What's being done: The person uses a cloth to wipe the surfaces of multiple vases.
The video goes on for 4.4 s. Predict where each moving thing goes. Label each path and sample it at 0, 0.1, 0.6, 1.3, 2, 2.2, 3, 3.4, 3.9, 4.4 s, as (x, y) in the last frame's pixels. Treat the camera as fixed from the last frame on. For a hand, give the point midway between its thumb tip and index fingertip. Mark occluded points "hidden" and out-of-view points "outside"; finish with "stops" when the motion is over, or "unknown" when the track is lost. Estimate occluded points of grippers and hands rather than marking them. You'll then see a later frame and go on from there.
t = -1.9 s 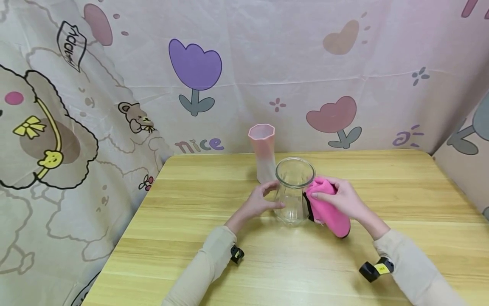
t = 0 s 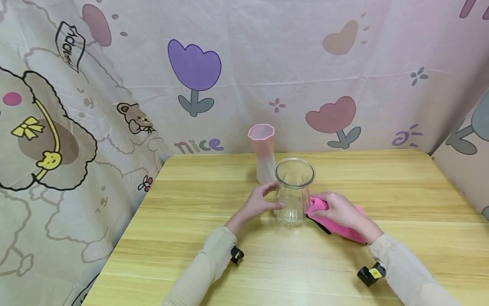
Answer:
clear glass vase: (293, 194) (293, 194) (293, 193) (292, 193) (293, 193) (293, 193) (300, 185) (304, 181) (310, 175) (314, 169)
pink cloth with black trim: (335, 223) (334, 223) (335, 223) (326, 205) (340, 204) (343, 204) (343, 206) (341, 209) stops
right hand: (308, 208) (308, 208) (308, 208) (313, 182) (333, 178) (336, 178) (336, 180) (334, 183) (332, 184) (330, 185)

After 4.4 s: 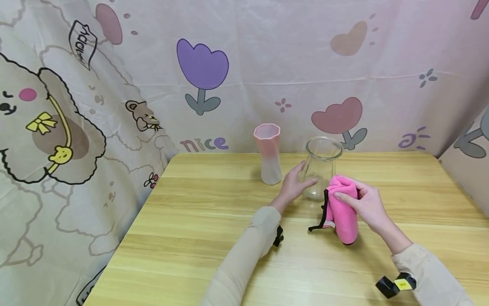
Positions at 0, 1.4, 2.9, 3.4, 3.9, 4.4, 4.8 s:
pink and white vase: (269, 154) (269, 154) (270, 158) (274, 167) (283, 180) (292, 192) (292, 193)
left hand: (308, 171) (260, 163) (265, 162) (268, 171) (276, 184) (284, 196) (284, 197)

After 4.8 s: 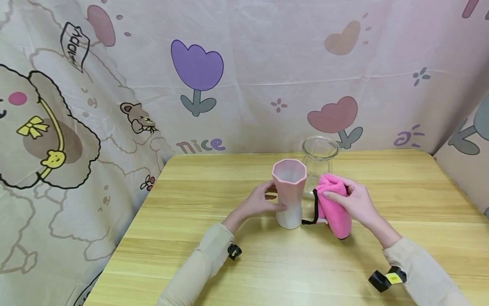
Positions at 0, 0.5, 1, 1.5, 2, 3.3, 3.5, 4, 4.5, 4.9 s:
pink cloth with black trim: (334, 207) (321, 199) (324, 219) (328, 229) (325, 218) (322, 213) (323, 219) (329, 230) (325, 218) (323, 200)
right hand: (323, 183) (307, 180) (299, 201) (296, 213) (301, 198) (301, 194) (299, 200) (297, 214) (301, 200) (310, 179)

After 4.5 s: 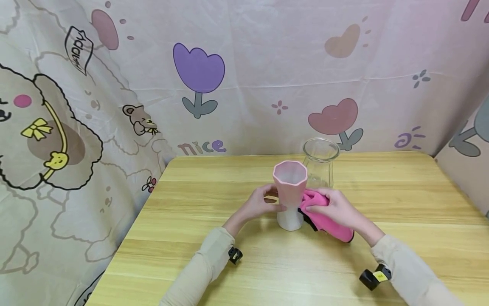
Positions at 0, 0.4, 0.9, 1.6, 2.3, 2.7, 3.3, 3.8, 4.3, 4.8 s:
pink cloth with black trim: (325, 219) (324, 202) (334, 202) (334, 205) (332, 210) (323, 189) (318, 217) (324, 226) (316, 207) (319, 193)
right hand: (302, 201) (311, 180) (325, 178) (325, 181) (321, 185) (311, 169) (295, 199) (294, 212) (302, 185) (309, 172)

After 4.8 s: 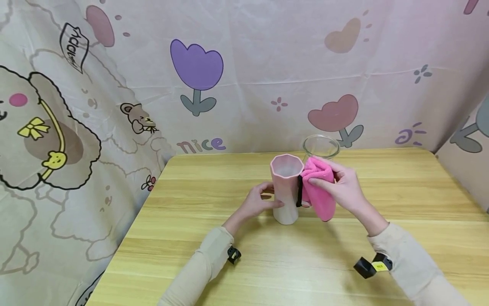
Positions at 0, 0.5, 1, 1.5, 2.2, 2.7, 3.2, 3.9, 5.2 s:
pink cloth with black trim: (319, 191) (318, 217) (324, 228) (321, 220) (319, 195) (329, 197) (333, 201) (334, 204) (318, 193)
right hand: (309, 170) (294, 197) (293, 213) (294, 201) (307, 173) (319, 174) (324, 179) (322, 181) (300, 174)

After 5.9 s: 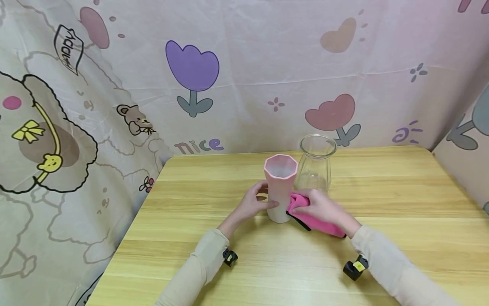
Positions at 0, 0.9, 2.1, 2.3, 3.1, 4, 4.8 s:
pink cloth with black trim: (315, 220) (312, 207) (314, 216) (316, 224) (314, 213) (317, 196) (327, 203)
right hand: (286, 205) (291, 186) (288, 203) (286, 209) (288, 196) (308, 171) (320, 177)

